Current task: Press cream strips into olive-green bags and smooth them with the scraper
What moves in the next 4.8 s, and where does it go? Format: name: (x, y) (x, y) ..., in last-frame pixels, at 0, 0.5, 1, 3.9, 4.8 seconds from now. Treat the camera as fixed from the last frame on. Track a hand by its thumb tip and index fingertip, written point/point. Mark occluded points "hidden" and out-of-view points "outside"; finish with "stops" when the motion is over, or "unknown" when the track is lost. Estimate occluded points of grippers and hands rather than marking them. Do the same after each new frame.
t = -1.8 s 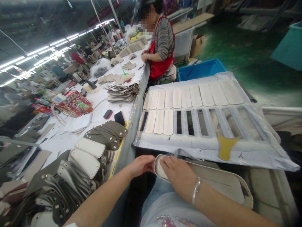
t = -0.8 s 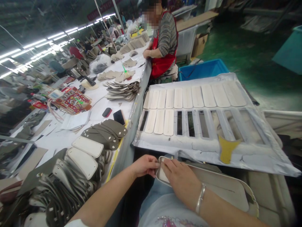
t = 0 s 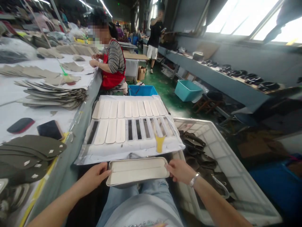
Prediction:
olive-green bag with cream strip: (138, 172) (135, 171) (136, 171) (138, 168) (147, 174)
left hand: (112, 170)/(104, 175) (156, 183)/(158, 175) (155, 180)/(157, 175) (113, 165)/(115, 159) (151, 165)/(155, 164)
right hand: (165, 165)/(170, 173) (167, 163)/(169, 170) (165, 162)/(169, 171) (160, 163)/(163, 169) (161, 161)/(163, 165)

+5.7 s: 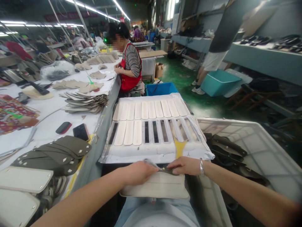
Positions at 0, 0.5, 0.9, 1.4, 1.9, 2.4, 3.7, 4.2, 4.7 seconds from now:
olive-green bag with cream strip: (156, 184) (153, 184) (150, 183) (148, 182) (157, 179) (159, 180) (154, 185) (152, 181) (152, 181)
right hand: (173, 172)/(166, 170) (157, 171)/(153, 173) (146, 170)/(143, 172) unknown

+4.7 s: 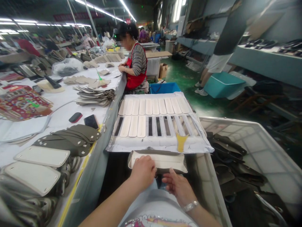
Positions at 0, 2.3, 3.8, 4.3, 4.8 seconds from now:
olive-green bag with cream strip: (158, 162) (153, 157) (161, 158) (162, 163) (159, 164)
left hand: (155, 168)/(153, 170) (135, 165)/(134, 167) (135, 161)/(136, 163) (163, 177)/(164, 153) (176, 174)/(176, 154)

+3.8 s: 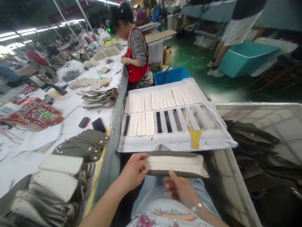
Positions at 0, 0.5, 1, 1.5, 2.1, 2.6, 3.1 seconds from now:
yellow plastic scraper: (195, 138) (195, 138) (200, 138) (205, 137) (212, 174) (210, 170) (214, 173)
left hand: (146, 169)/(146, 172) (178, 184)/(177, 156) (193, 181)/(191, 157) (197, 159)/(199, 159) (199, 159)/(207, 159) (194, 162)/(202, 164) unknown

